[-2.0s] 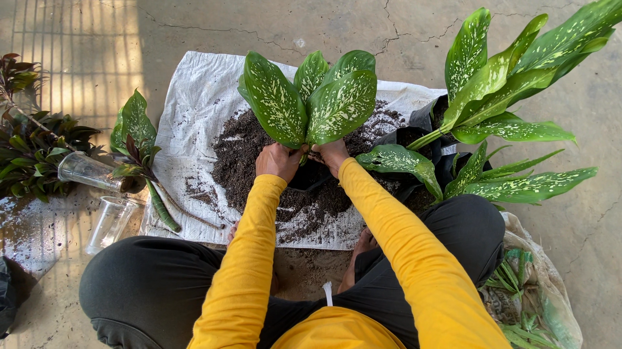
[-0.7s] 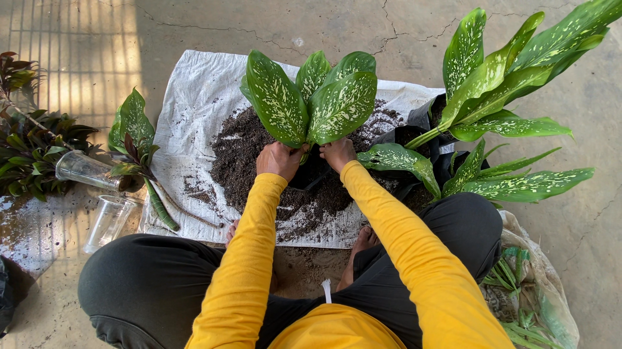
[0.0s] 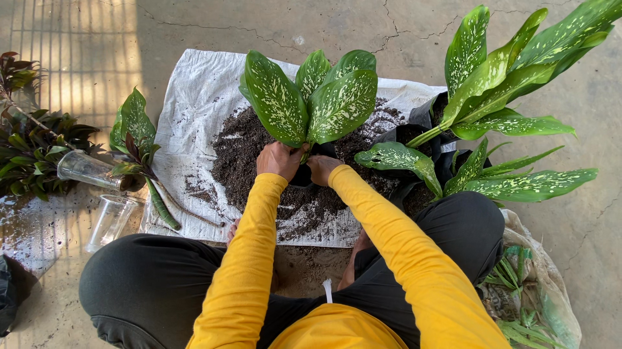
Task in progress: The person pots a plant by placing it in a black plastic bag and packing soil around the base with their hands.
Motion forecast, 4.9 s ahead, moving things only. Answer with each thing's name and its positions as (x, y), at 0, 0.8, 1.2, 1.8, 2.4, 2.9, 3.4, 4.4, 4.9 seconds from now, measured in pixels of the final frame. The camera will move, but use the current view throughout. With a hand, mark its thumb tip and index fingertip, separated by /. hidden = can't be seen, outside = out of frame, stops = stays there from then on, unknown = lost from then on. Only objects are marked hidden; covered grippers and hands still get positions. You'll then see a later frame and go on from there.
green plant with white-speckled leaves: (309, 103) (313, 104) (339, 110) (348, 110) (350, 107) stops
left hand: (305, 147)/(295, 159) (307, 147)/(296, 160) (310, 152)/(307, 150) (278, 162)/(269, 145) (278, 159)/(274, 153) (285, 206)/(252, 205) (281, 198)/(248, 191) (260, 159)/(218, 156) (259, 127)/(239, 109)
right hand: (310, 173)/(305, 162) (305, 176)/(307, 175) (308, 151)/(316, 152) (313, 154)/(315, 151) (313, 150)/(313, 148) (312, 150)/(313, 147) stops

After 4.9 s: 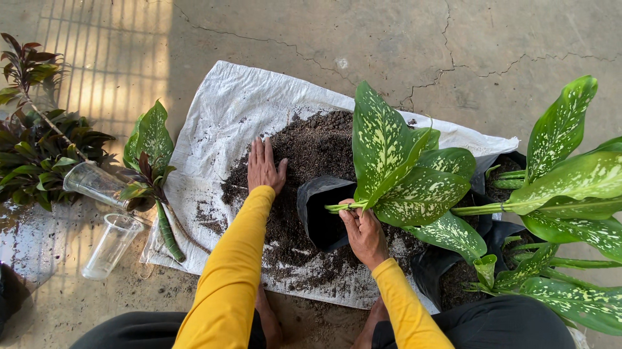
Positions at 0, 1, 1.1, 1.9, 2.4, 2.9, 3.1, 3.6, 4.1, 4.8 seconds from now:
green plant with white-speckled leaves: (402, 167) (405, 168) (404, 167) (399, 161) (391, 163) (388, 156) (390, 156) (392, 161) stops
left hand: (287, 160)/(268, 138) (276, 190)/(262, 175) (261, 183)/(236, 171) (301, 223)/(294, 197) (293, 221)/(293, 201) (284, 188)/(275, 191) (271, 167)/(267, 174) (323, 189)/(301, 191) (320, 192)/(296, 195) (319, 193)/(305, 188)
right hand: (343, 211)/(343, 202) (345, 211)/(345, 204) (345, 211)/(345, 204) (343, 209)/(342, 200) (341, 212)/(344, 209) (338, 210)/(349, 217) stops

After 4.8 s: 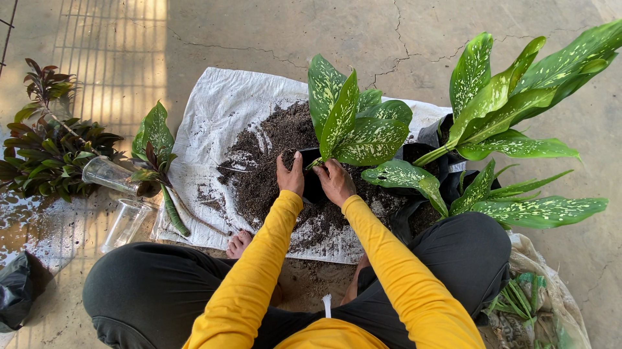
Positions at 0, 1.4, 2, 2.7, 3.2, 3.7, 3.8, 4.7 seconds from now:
black plastic planting bag: (311, 178) (310, 175) (310, 176) (310, 175) (304, 168) stops
left hand: (297, 155)/(287, 156) (300, 157)/(298, 151) (304, 156)/(304, 170) (298, 165)/(301, 157) (313, 192)/(305, 188) (321, 190)/(309, 179) (320, 192)/(308, 180) (313, 192)/(307, 179)

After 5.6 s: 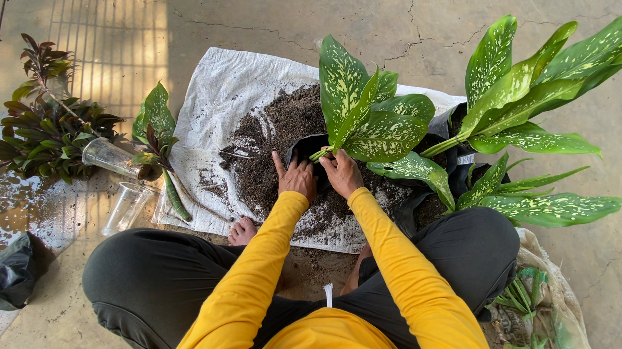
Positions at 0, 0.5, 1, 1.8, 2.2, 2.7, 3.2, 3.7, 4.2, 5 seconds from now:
left hand: (318, 180)/(312, 163) (317, 176)/(312, 166) (319, 175)/(313, 172) (319, 181)/(314, 175) (320, 175)/(312, 167) (309, 176)/(304, 162) (320, 182)/(310, 168) (314, 176)/(307, 165) (312, 174)/(310, 164) (303, 163)/(308, 150)
right hand: (322, 156)/(324, 150) (321, 155)/(323, 148) (322, 154)/(324, 149) (321, 155)/(325, 150) (323, 155)/(326, 150) (322, 158)/(329, 161) (321, 157)/(329, 162) (324, 163)/(328, 171) (318, 183)/(315, 173) (322, 163)/(326, 170)

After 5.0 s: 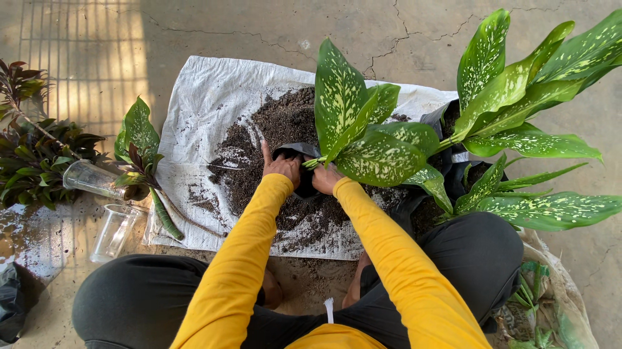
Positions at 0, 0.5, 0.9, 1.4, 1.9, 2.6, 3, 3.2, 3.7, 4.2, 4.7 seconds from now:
green plant with white-speckled leaves: (362, 126) (362, 126) (362, 126) (362, 126) (362, 126) (362, 126) (362, 126) (356, 132) (357, 140) (334, 104) (325, 96)
black plastic planting bag: (302, 169) (305, 169) (305, 169) (302, 167) (303, 168) (301, 167) (300, 166) (303, 170) (303, 170) (314, 172) (316, 173)
left hand: (296, 171)/(300, 156) (301, 169)/(298, 164) (297, 168)/(297, 164) (296, 168)/(296, 169) (296, 167)/(296, 164) (293, 170)/(298, 157) (292, 168)/(293, 163) (290, 161)/(297, 156) (311, 184)/(305, 159) (312, 159)/(309, 152) (309, 158)/(307, 151)
right hand: (315, 168)/(320, 175) (308, 177)/(312, 175) (311, 180)/(312, 172) (313, 177)/(311, 173) (311, 163)/(311, 167) (311, 173)/(314, 180) (307, 174)/(309, 167) (310, 178)/(314, 175) (334, 167)/(335, 162) (294, 194)/(299, 186) (295, 190)/(290, 183)

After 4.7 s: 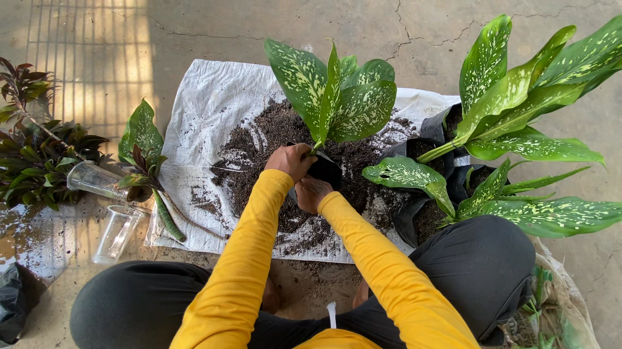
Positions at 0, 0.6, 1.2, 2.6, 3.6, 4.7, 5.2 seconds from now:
black plastic planting bag: (320, 175) (319, 176) (318, 176) (307, 171) stops
left hand: (314, 160)/(312, 153) (313, 161)/(311, 154) (310, 161)/(309, 153) (311, 201)/(309, 189) (316, 208)/(314, 194) (312, 196)/(297, 165) (310, 194)/(300, 169)
right hand: (299, 192)/(294, 185) (303, 198)/(302, 198) (302, 221)/(301, 204) (315, 189)/(308, 179) (314, 187)/(309, 172) (317, 176)/(316, 174) (315, 178)/(312, 173)

